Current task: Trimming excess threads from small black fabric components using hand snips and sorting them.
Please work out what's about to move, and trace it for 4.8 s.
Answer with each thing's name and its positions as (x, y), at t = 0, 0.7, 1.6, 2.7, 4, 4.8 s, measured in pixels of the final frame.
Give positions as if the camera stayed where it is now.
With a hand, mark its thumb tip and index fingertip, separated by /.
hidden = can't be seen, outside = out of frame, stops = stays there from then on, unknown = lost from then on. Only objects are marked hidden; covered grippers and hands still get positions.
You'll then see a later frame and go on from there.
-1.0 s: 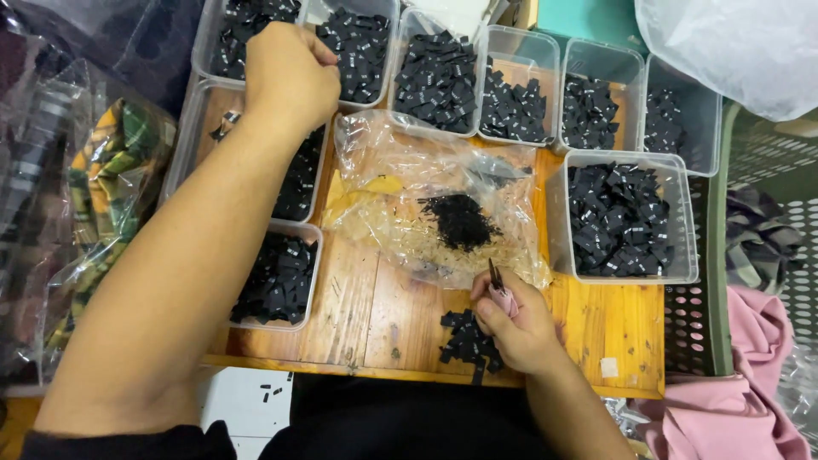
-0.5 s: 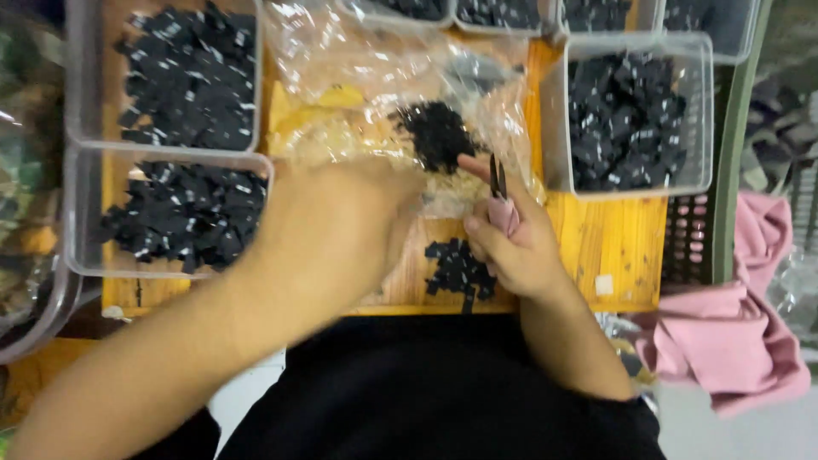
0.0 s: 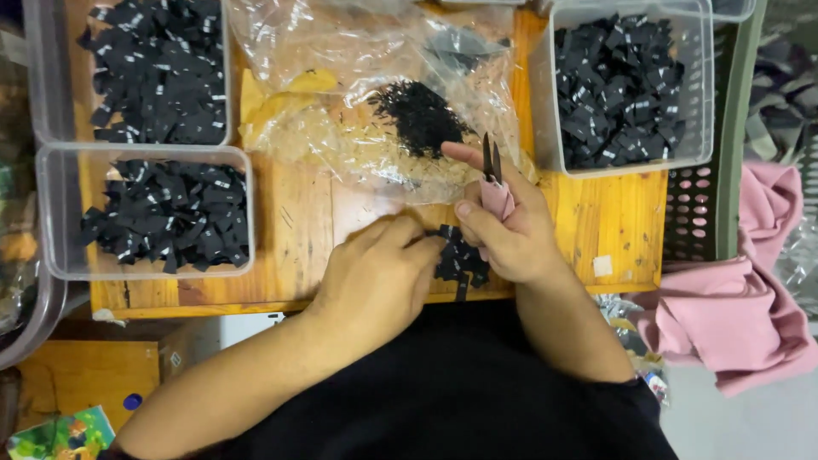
thread snips with pink-wrapped handle: (495, 187) (507, 187) (503, 190) (488, 187) (470, 188) (470, 199)
left hand: (433, 253)/(438, 247) (437, 263)/(431, 227) (443, 241)/(443, 239) (409, 200)/(417, 184) (419, 208)/(423, 201) (422, 209)/(422, 204)
right hand: (462, 205)/(453, 143) (470, 201)/(459, 149) (469, 203)/(453, 160) (449, 202)/(443, 191) (436, 201)/(434, 201) (432, 208)/(431, 205)

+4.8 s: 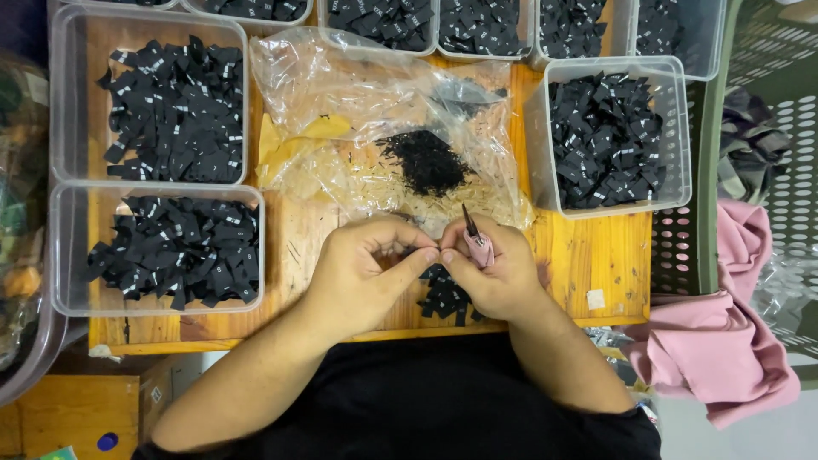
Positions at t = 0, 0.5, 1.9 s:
thread snips with pink-wrapped handle: (477, 241) (473, 241) (434, 247)
small black fabric label: (438, 245) (442, 253) (412, 225)
left hand: (435, 252)/(435, 247) (436, 259)/(440, 254) (418, 243)/(416, 234)

